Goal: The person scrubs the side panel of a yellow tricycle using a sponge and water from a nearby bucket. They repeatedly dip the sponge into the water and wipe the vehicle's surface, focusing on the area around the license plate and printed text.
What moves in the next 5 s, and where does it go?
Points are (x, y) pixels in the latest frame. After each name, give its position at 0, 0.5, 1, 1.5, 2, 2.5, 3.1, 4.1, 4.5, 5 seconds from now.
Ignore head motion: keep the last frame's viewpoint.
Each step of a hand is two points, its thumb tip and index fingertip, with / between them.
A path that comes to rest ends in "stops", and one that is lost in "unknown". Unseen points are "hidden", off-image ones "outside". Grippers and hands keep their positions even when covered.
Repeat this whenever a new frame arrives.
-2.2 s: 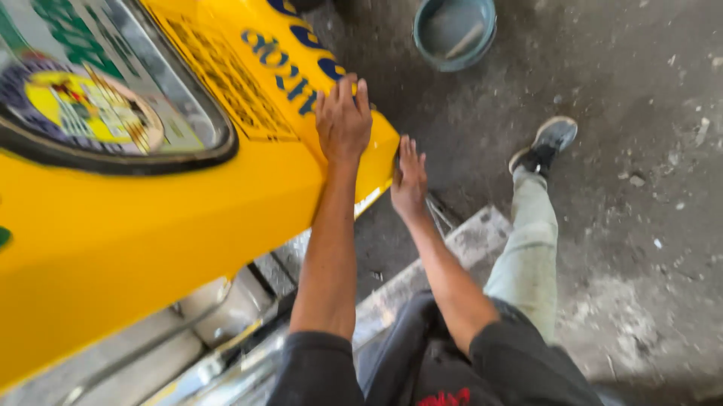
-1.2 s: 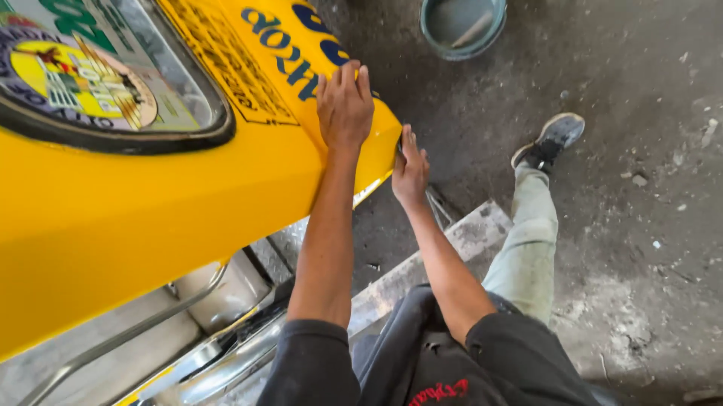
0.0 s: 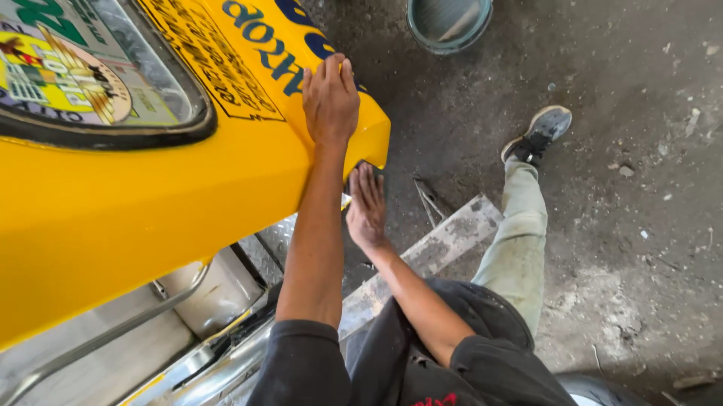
gray-blue sanding sponge: (361, 178) (381, 160) (366, 144) (389, 135) (395, 132) (502, 167) (590, 19) outside outside outside
left hand: (345, 61)/(341, 60) (346, 61)/(341, 58) (346, 62)/(342, 60) (343, 62)/(338, 59) (350, 71)/(328, 53) (390, 163)/(382, 127) outside (347, 79)/(295, 78) outside (381, 30)/(355, 20)
right hand: (354, 192)/(357, 167) (374, 182)/(378, 159) (371, 159)/(376, 130) (380, 148)/(390, 122) (403, 145)/(399, 119) (510, 157)/(509, 142) (602, 2)/outside outside outside outside

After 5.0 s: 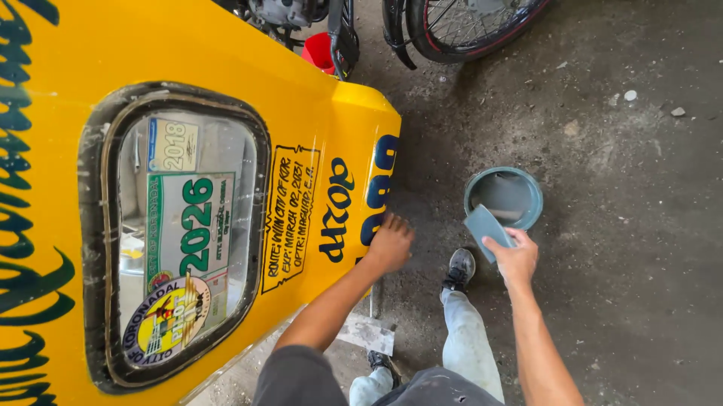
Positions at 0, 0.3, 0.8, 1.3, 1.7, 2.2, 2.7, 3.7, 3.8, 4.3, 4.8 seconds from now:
gray-blue sanding sponge: (487, 230) (441, 177) (364, 109) (353, 110) (371, 96) (411, 127) (384, 88) (411, 122) (435, 128) (517, 202) (511, 193)
left hand: (405, 247)/(403, 218) (361, 160)/(348, 130) (350, 155)/(339, 130) (358, 152)/(346, 128) (363, 146)/(352, 123) (370, 144)/(360, 119) (379, 145)/(368, 121) (395, 108)/(367, 87) (411, 123)/(389, 101) (408, 219)/(402, 198) (393, 190)/(381, 153)
right hand: (483, 240)/(501, 228) (440, 185)/(454, 182) (353, 113)/(354, 102) (345, 123)/(337, 107) (366, 105)/(359, 95) (397, 117)/(395, 104) (375, 106)/(367, 92) (406, 110)/(395, 112) (435, 119)/(421, 119) (523, 198)/(519, 192) (523, 187)/(516, 182)

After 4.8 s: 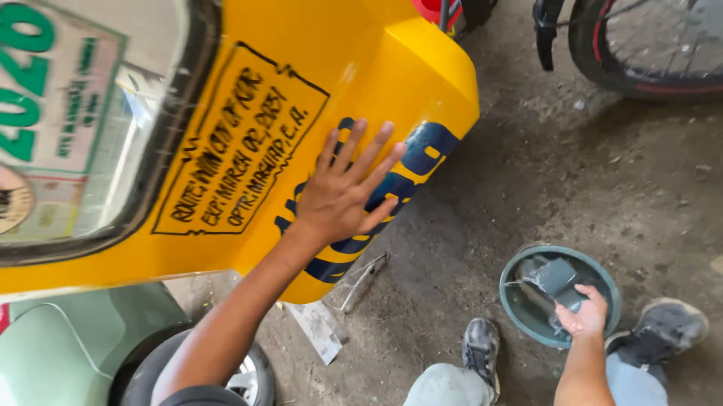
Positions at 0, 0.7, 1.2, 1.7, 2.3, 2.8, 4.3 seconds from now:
gray-blue sanding sponge: (557, 281) (235, 232) (541, 125) outside outside (570, 357) (598, 367)
left hand: (394, 198)/(399, 145) (340, 217)/(326, 174) (143, 285)/(109, 254) outside outside (192, 282)/(183, 252) (388, 338)/(373, 325)
right hand: (577, 284)/(572, 273) (243, 243)/(233, 218) (539, 137)/(580, 105) outside outside (567, 358)/(588, 345) (593, 335)/(578, 328)

